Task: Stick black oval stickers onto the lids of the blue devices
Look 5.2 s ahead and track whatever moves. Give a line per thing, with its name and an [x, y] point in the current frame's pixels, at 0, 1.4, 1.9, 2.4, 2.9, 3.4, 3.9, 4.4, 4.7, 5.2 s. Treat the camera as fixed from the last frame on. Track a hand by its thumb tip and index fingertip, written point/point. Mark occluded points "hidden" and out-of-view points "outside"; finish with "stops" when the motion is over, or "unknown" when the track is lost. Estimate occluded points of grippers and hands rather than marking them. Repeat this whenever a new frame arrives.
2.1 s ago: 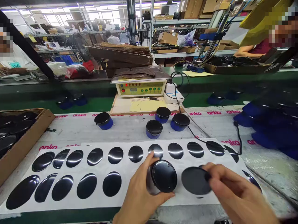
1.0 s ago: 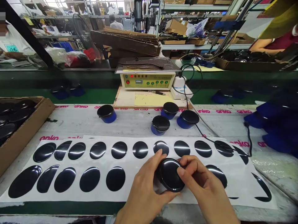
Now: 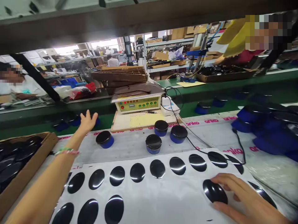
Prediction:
blue device with black lid: [94, 121] [82, 122] stops
blue device with black lid: [105, 139] [165, 192] [167, 193] [167, 193] [168, 194] [106, 124] [89, 118] stops
blue device with black lid: [178, 134] [178, 134] [178, 134] [178, 134] [178, 134] [178, 134] [177, 133] [173, 140] stops
blue device with black lid: [203, 108] [203, 108] [203, 108] [203, 108] [203, 108] [203, 108] [203, 108] [188, 108] [198, 110] [201, 117]
black oval sticker: hidden [196, 198] [166, 191] [164, 191] [166, 192] [106, 122] hidden hidden hidden hidden
left hand: [101, 113]/[99, 111] [169, 210]/[152, 166] [172, 211]/[156, 166] [172, 209]/[156, 165] [170, 206]/[161, 171] [113, 130]/[110, 119] [140, 134]/[142, 125] [150, 148]/[154, 134] [148, 149]/[152, 136] [143, 147]/[152, 137]

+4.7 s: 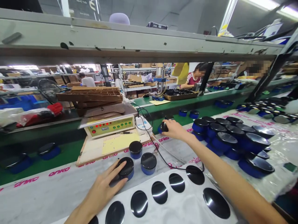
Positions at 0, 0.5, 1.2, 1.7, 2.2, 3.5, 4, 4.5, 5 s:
blue device with black lid: [125, 169] [125, 168] [98, 160] [87, 174] stops
blue device with black lid: [136, 149] [136, 149] [136, 149] [118, 161] [97, 187] [98, 187] [98, 187] outside outside
blue device with black lid: [163, 128] [165, 135] hidden hidden hidden hidden hidden hidden hidden
black oval sticker: [176, 182] [176, 182] [176, 182] [176, 182] hidden [160, 209] [161, 215] [162, 223] outside
white sticker backing sheet: [144, 210] [144, 210] [144, 210] [144, 210] [144, 210] outside outside stops
left hand: [122, 178]/[125, 162] [116, 177]/[126, 163] [102, 168]/[101, 156] [80, 186]/[89, 166] [81, 184]/[91, 166] outside/[135, 210] [108, 212]/[104, 184] outside/[127, 221] outside/[120, 209]
right hand: [163, 129]/[163, 124] [169, 134]/[169, 129] [144, 150]/[139, 140] [115, 165]/[108, 159] [87, 195]/[85, 187] [172, 204]/[160, 223] unknown

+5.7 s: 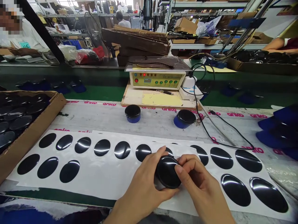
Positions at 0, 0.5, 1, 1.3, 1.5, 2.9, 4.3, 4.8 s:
blue device with black lid: [133, 113] [133, 113] [133, 113] [133, 113] [133, 113] [171, 167] stops
blue device with black lid: [168, 172] [168, 172] [169, 171] [132, 124] [108, 81] [86, 82] stops
black oval sticker: [169, 172] [169, 171] [170, 171] [131, 123] hidden hidden hidden hidden
black oval sticker: [168, 153] [168, 153] [168, 153] [168, 153] [166, 155] hidden [171, 166] [171, 166]
left hand: [175, 190]/[165, 149] [175, 186]/[165, 147] [172, 185]/[177, 158] [140, 131]/[144, 118] [119, 82]/[116, 77] [171, 182]/[161, 144] [173, 178]/[166, 148] [173, 178]/[167, 150]
right hand: [179, 165]/[182, 175] [177, 163]/[183, 175] [180, 164]/[190, 177] [193, 162]/[190, 157] [177, 173]/[166, 169] unknown

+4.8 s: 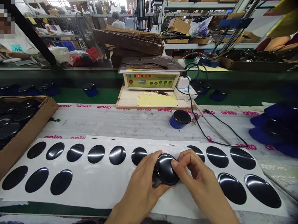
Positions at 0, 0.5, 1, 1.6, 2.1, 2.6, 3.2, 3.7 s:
blue device with black lid: [166, 170] [169, 170] [111, 95] [92, 86] stops
blue device with black lid: [180, 119] [180, 119] [177, 114] [143, 137] [115, 154] [144, 166] [162, 172] [164, 173]
black oval sticker: [167, 169] [168, 167] [112, 95] hidden hidden hidden hidden hidden
black oval sticker: [139, 156] [139, 156] [139, 156] [139, 156] [138, 162] [176, 160] [171, 173] [166, 172]
left hand: [169, 181]/[163, 153] [166, 177]/[172, 153] [119, 104]/[118, 92] [149, 149]/[136, 110] [110, 147]/[117, 142] [151, 171]/[133, 149] [168, 188]/[159, 155] [170, 187]/[160, 154]
right hand: [175, 159]/[182, 171] [176, 156]/[192, 170] [173, 117]/[170, 117] [152, 126]/[150, 111] [151, 162]/[132, 164] [186, 160]/[187, 166] [180, 162]/[178, 173] [173, 159]/[175, 170]

